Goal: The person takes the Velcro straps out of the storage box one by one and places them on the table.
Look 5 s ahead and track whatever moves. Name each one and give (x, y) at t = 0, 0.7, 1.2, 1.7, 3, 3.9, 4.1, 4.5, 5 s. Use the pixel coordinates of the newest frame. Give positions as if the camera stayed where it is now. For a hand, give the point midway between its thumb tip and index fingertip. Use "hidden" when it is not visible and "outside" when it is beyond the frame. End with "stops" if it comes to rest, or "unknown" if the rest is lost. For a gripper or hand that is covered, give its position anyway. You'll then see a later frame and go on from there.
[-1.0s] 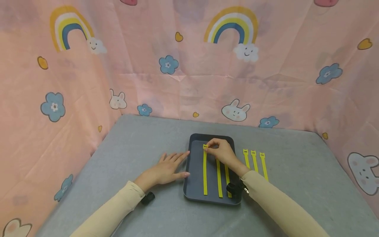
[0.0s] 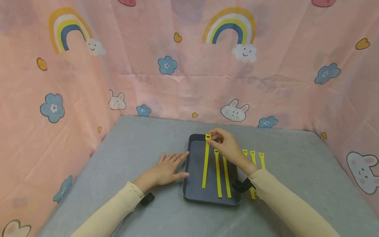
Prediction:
yellow Velcro strap: (206, 161) (210, 151) (223, 147) (240, 145) (281, 162) (281, 172) (278, 172) (276, 173) (274, 177)
right hand: (212, 138) (218, 129) (229, 124) (246, 121) (284, 137) (282, 146) (280, 146) (277, 148) (274, 153)

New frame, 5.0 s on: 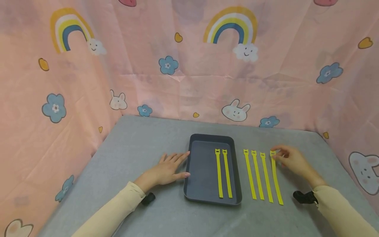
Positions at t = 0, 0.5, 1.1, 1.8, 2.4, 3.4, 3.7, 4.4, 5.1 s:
right hand: (275, 153) (275, 155) (274, 156) (274, 155) (269, 142) (235, 139) (228, 141) (220, 145) (216, 151)

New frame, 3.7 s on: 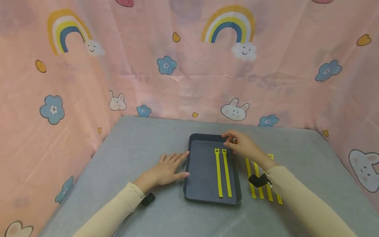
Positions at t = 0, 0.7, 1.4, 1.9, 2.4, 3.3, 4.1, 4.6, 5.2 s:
yellow Velcro strap: (219, 172) (219, 172) (219, 172) (219, 172) (216, 173) (208, 171) stops
right hand: (227, 140) (219, 145) (215, 151) (216, 153) (213, 154) (211, 152) (221, 146) (222, 151) (218, 151)

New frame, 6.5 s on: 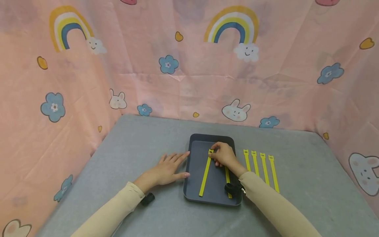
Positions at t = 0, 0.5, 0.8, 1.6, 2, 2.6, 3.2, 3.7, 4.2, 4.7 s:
yellow Velcro strap: (206, 172) (206, 172) (205, 173) (206, 168) (207, 165) (214, 155) (242, 149) (276, 156) (294, 171) (293, 179)
right hand: (215, 152) (214, 153) (213, 153) (213, 146) (214, 142) (221, 132) (250, 122) (284, 128) (298, 143) (296, 152)

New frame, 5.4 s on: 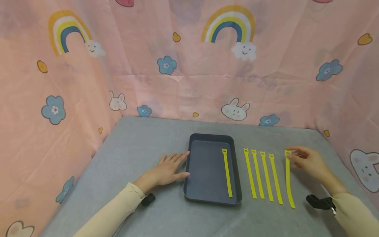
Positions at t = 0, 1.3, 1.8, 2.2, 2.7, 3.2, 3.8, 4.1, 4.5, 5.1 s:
right hand: (290, 152) (283, 156) (284, 156) (284, 154) (277, 141) (250, 140) (230, 145) (224, 151) (220, 155) (218, 158)

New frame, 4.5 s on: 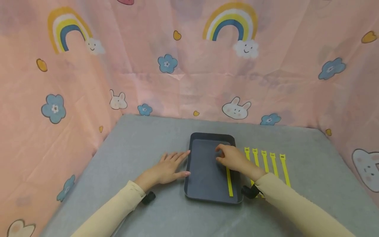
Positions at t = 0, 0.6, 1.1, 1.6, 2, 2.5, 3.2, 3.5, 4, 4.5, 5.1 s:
yellow Velcro strap: (229, 173) (228, 173) (221, 173) (215, 172) stops
right hand: (221, 155) (219, 158) (212, 157) (209, 157) (213, 137) (224, 132) (221, 148) stops

